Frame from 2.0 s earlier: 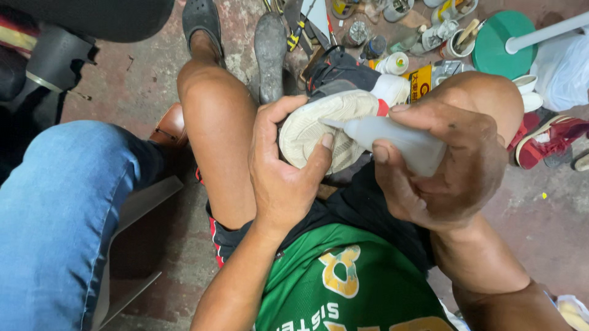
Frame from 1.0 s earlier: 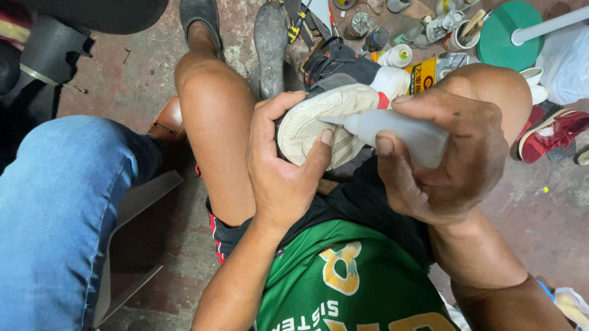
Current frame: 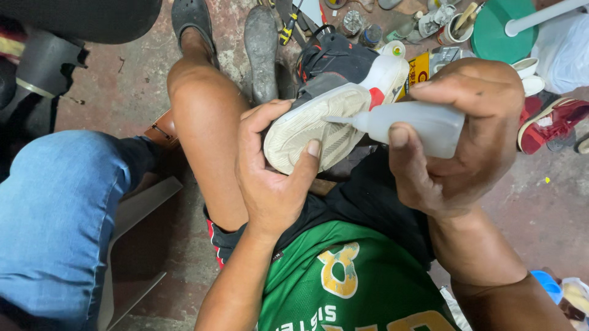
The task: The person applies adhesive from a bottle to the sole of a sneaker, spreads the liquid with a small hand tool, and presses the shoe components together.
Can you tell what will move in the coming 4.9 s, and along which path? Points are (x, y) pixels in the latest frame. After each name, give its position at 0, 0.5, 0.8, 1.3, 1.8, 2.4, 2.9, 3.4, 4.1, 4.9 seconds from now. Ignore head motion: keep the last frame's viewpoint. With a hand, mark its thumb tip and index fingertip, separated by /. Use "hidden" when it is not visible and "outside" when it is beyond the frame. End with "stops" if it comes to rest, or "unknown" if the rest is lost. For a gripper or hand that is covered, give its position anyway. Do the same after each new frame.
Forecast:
black, red and white sneaker: (335, 103) (349, 102) (347, 105) (348, 109) (340, 115) (340, 114) (328, 123) (325, 120) (334, 113) (338, 111)
translucent plastic glue bottle: (410, 127) (435, 126) (431, 128) (437, 131) (458, 118) (436, 121) (416, 137) (419, 124) (401, 140) (392, 149)
left hand: (313, 145)/(285, 114) (314, 154)/(287, 118) (315, 155)/(289, 122) (318, 156)/(293, 123) (309, 156)/(283, 118) (311, 156)/(285, 118) (311, 152)/(287, 118) (310, 152)/(287, 118) (317, 150)/(292, 119) (317, 146)/(288, 118)
right hand: (394, 120)/(434, 91) (417, 122)/(469, 87) (411, 129)/(458, 82) (400, 132)/(444, 91) (425, 123)/(465, 75) (407, 122)/(442, 85) (379, 137)/(401, 91) (388, 125)/(413, 80) (373, 135)/(415, 101) (362, 141)/(408, 117)

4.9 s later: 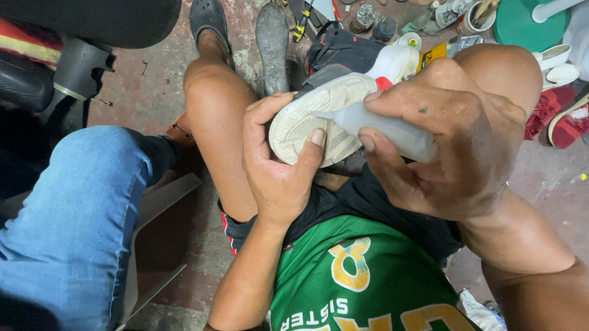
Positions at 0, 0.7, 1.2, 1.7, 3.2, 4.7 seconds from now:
black, red and white sneaker: (339, 99) (358, 106) (352, 105) (357, 105) (370, 137) (347, 79)
translucent plastic glue bottle: (385, 129) (433, 24) (384, 43) (382, 47) (385, 91) (450, 163)
left hand: (319, 134)/(289, 108) (328, 139)/(299, 106) (322, 134)/(306, 103) (334, 135)/(309, 98) (307, 119)/(359, 111) (341, 151)/(283, 61)
right hand: (358, 124)/(397, 95) (434, 24)/outside (367, 46)/(405, 2) (367, 51)/(407, 6) (378, 100)/(402, 63) (439, 165)/(474, 126)

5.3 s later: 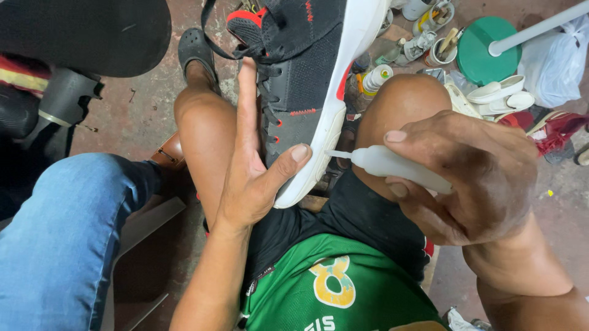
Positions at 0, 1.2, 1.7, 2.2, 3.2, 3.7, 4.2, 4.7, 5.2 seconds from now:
black, red and white sneaker: (313, 83) (296, 76) (297, 76) (298, 77) (297, 82) (287, 83) (292, 90) (294, 98) (287, 98)
translucent plastic glue bottle: (398, 166) (356, 155) (381, 147) (377, 146) (386, 138) (366, 167) (402, 143) (401, 169) (432, 165)
left hand: (307, 152)/(250, 69) (302, 139)/(240, 64) (300, 139)/(241, 63) (301, 135)/(242, 64) (302, 133)/(243, 68) (294, 128)/(236, 67) (293, 147)/(239, 73) (290, 165)/(237, 88) (282, 172)/(240, 93)
right hand: (384, 169)/(397, 134) (349, 162)/(353, 134) (359, 150)/(376, 111) (357, 149)/(371, 109) (367, 136)/(384, 103) (350, 164)/(363, 133) (386, 145)/(420, 109) (385, 163)/(414, 133) (417, 169)/(466, 133)

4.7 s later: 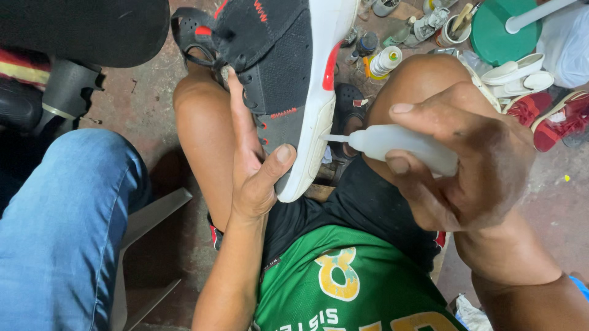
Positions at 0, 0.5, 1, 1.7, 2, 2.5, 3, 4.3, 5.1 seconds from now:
black, red and white sneaker: (293, 83) (285, 83) (290, 86) (317, 96) (317, 97) (338, 101) (351, 102) (342, 99) (328, 98)
translucent plastic glue bottle: (403, 148) (435, 142) (405, 153) (399, 145) (390, 144) (413, 136) (412, 134) (392, 140) (390, 162)
left hand: (290, 150)/(235, 76) (282, 157)/(238, 81) (278, 160)/(256, 90) (262, 153)/(316, 130) (262, 152)/(314, 128) (274, 143)/(303, 118) (311, 149)/(318, 117) (320, 134)/(307, 99) (299, 133)/(294, 97)
right hand: (387, 142)/(416, 108) (420, 146)/(470, 106) (390, 146)/(421, 117) (392, 143)/(422, 109) (383, 143)/(416, 111) (403, 149)/(439, 106) (411, 139)/(431, 118) (394, 151)/(412, 121) (384, 164)/(414, 144)

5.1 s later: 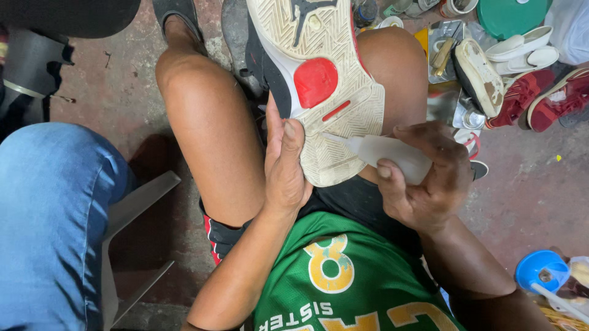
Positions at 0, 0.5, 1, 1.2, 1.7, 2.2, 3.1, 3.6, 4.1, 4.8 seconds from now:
translucent plastic glue bottle: (388, 155) (381, 157) (375, 160) (374, 159) (396, 150) (391, 149) (387, 144) (390, 141) (397, 139) (401, 139)
right hand: (381, 158)/(416, 137) (369, 157)/(403, 134) (361, 158)/(388, 133) (358, 159)/(382, 134) (382, 145)/(413, 122) (377, 146)/(405, 126) (371, 141)/(383, 115) (373, 137)/(391, 108) (384, 136)/(407, 110) (382, 132)/(411, 111)

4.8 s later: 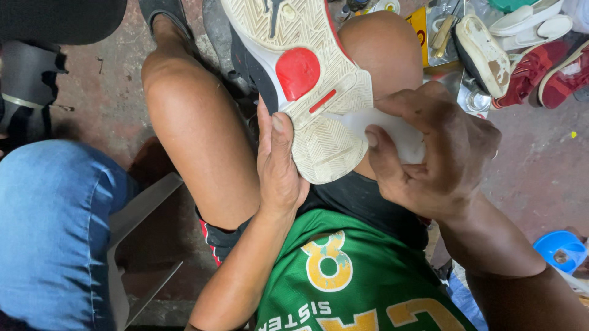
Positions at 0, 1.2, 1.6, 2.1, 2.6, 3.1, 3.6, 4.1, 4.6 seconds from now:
black, red and white sneaker: (304, 74) (298, 72) (289, 73) (280, 69) (282, 81) (287, 53) (315, 28) (309, 22) (331, 41)
translucent plastic glue bottle: (384, 131) (450, 98) (424, 103) (420, 80) (441, 49) (426, 17) (431, 28) (425, 7) (426, 40)
left hand: (274, 117)/(273, 76) (269, 119)/(281, 78) (261, 122)/(287, 85) (252, 146)/(275, 83) (264, 152)/(258, 78) (301, 144)/(221, 78) (311, 124)/(233, 52) (320, 126)/(245, 46) (311, 75)/(286, 52)
right hand: (365, 124)/(391, 101) (437, 98)/(478, 67) (408, 102)/(447, 67) (404, 95)/(423, 47) (484, 35)/outside (387, 34)/outside (388, 57)/outside (369, 39)/outside (353, 87)/outside

